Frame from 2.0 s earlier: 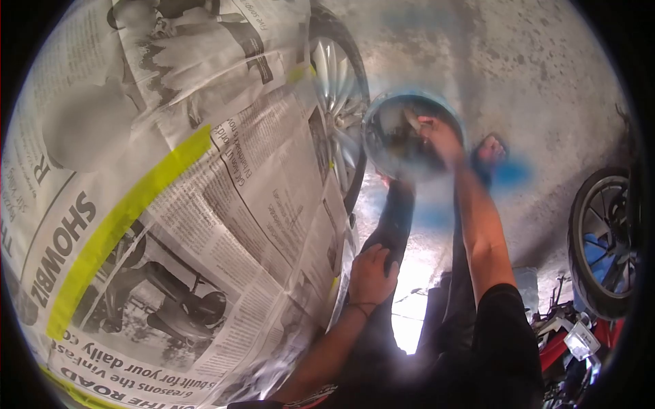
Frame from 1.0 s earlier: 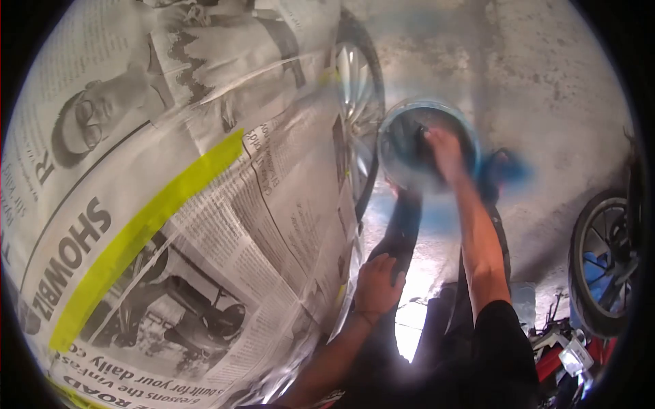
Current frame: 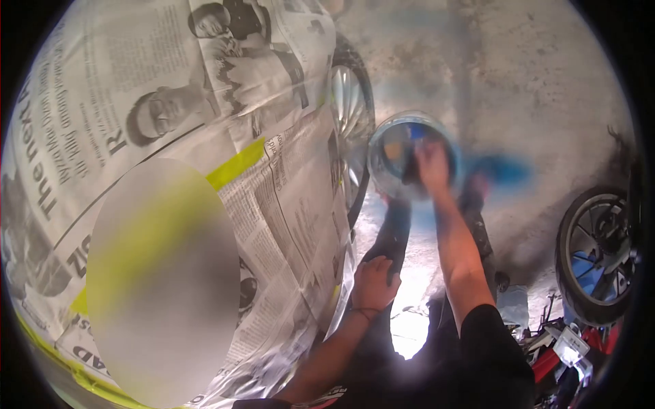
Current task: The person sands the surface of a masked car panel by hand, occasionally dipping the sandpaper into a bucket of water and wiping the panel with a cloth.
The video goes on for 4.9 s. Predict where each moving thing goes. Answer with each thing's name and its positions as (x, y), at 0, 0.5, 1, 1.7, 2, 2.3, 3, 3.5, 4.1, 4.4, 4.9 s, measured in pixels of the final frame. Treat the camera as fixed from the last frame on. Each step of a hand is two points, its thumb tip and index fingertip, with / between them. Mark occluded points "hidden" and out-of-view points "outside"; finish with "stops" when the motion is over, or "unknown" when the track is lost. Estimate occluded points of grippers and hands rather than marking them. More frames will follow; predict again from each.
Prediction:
dark sandpaper piece: (413, 164) (414, 161) (433, 191) (598, 235) (561, 266) (559, 340) hidden hidden hidden hidden hidden
right hand: (420, 152)/(425, 145) (417, 151)/(418, 153) (430, 184)/(438, 166) (608, 238)/(616, 204) (556, 267)/(557, 244) (563, 364)/(599, 317) unknown

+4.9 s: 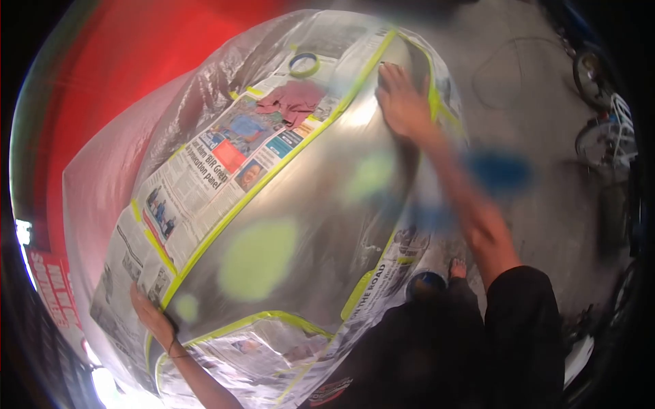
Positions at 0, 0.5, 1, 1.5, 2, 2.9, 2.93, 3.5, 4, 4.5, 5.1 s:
dark sandpaper piece: (384, 78) (399, 71) (404, 47) (402, 36) hidden hidden hidden hidden hidden (407, 39) (406, 36)
left hand: (141, 295)/(134, 285) (160, 267)/(153, 251) (154, 259)/(147, 256) (156, 256)/(148, 255) (156, 260)/(144, 256) (162, 256)/(146, 252) (161, 256)/(145, 252) (170, 254)/(150, 259) (173, 263)/(152, 260) (160, 256)/(147, 255) (159, 255)/(147, 255)
right hand: (381, 98)/(386, 73) (393, 89)/(401, 66) (399, 49)/(406, 36) (402, 39)/(404, 30) (390, 68)/(392, 46) (367, 118)/(364, 91) (375, 103)/(371, 78) (406, 64)/(403, 49) (417, 66)/(413, 60) (406, 50)/(411, 41) (405, 42)/(411, 38)

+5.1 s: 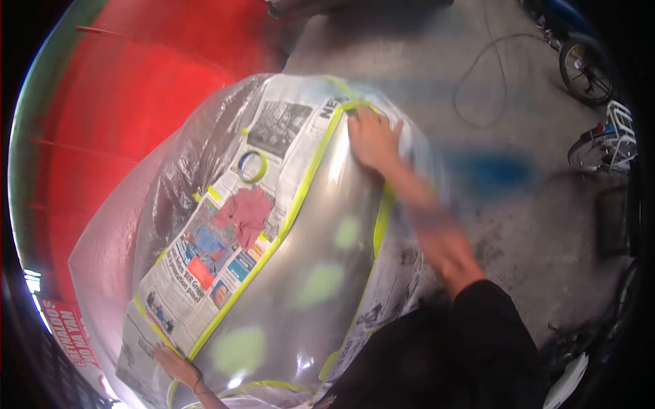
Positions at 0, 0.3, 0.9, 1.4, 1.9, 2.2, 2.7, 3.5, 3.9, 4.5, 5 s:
left hand: (167, 349)/(157, 345) (166, 348)/(157, 346) (165, 350)/(156, 343) (162, 379)/(152, 360) (162, 375)/(150, 361) (164, 371)/(151, 360) (166, 371)/(153, 359) (166, 370)/(154, 358) (164, 370)/(155, 357) (164, 369)/(154, 357) (166, 373)/(155, 363)
right hand: (351, 128)/(362, 113) (354, 115)/(365, 108) (357, 129)/(366, 110) (320, 330)/(326, 311) (333, 304)/(345, 283) (310, 340)/(307, 323) (249, 338)/(238, 320) (285, 312)/(289, 290) (305, 287)/(308, 265) (295, 347)/(282, 334) (288, 375)/(275, 364)

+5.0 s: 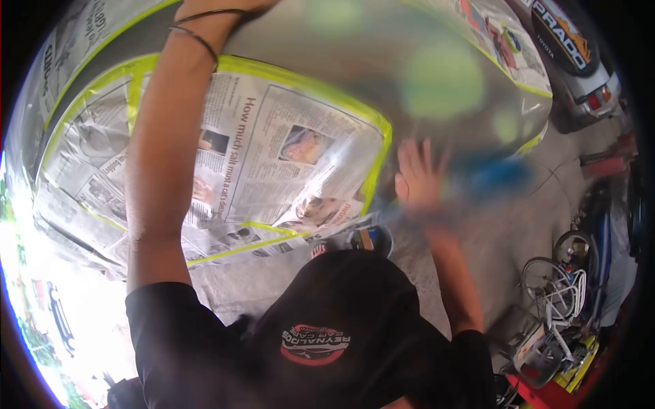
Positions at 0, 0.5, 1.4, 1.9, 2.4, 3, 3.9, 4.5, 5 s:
dark sandpaper piece: hidden hidden (477, 166) (511, 148) (516, 153) hidden hidden (554, 110) (556, 107)
left hand: outside outside outside outside outside outside (561, 117)/(548, 95) (559, 96)/(560, 85) (552, 79)/(555, 72)
right hand: (401, 165)/(403, 137) (451, 142)/(466, 124) (465, 175)/(479, 161) (497, 157)/(510, 146) (502, 161)/(512, 150) (483, 158)/(496, 141) (534, 136)/(540, 126) (551, 121)/(553, 109) (559, 115)/(555, 105)

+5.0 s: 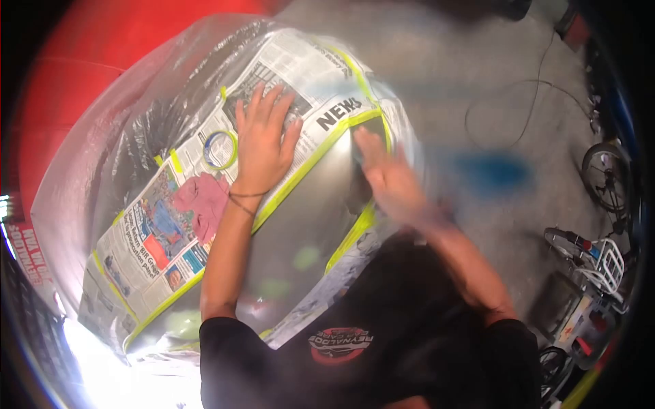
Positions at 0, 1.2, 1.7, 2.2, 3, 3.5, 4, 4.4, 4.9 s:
dark sandpaper piece: (359, 146) (379, 134) (333, 146) (315, 295) hidden hidden hidden hidden hidden
left hand: (296, 126)/(292, 98) (315, 116)/(305, 83) (375, 120)/(311, 145) (313, 291)/(304, 296) (309, 193)/(284, 222) (303, 188)/(276, 215) (311, 215)/(299, 252) (298, 259)/(302, 282) (294, 271)/(302, 285)
right hand: (368, 163)/(363, 134) (388, 145)/(385, 127) (349, 116)/(330, 139) (202, 219)/(189, 216) (220, 236)/(211, 247) (214, 226)/(202, 244) stops

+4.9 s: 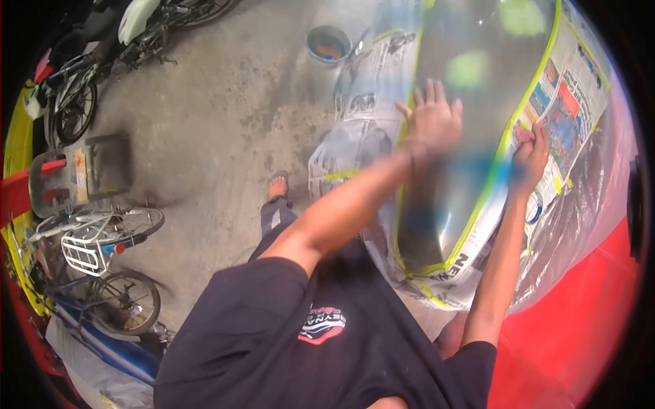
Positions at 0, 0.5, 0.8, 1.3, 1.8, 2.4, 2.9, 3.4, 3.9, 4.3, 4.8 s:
left hand: (456, 108)/(435, 85) (452, 110)/(433, 81) (451, 109)/(443, 75) (465, 159)/(477, 135) (455, 173)/(460, 133) (420, 228)/(432, 199) (439, 187)/(439, 146) (455, 148)/(441, 111) (457, 166)/(452, 122) (460, 131)/(465, 109) (474, 182)/(493, 162)

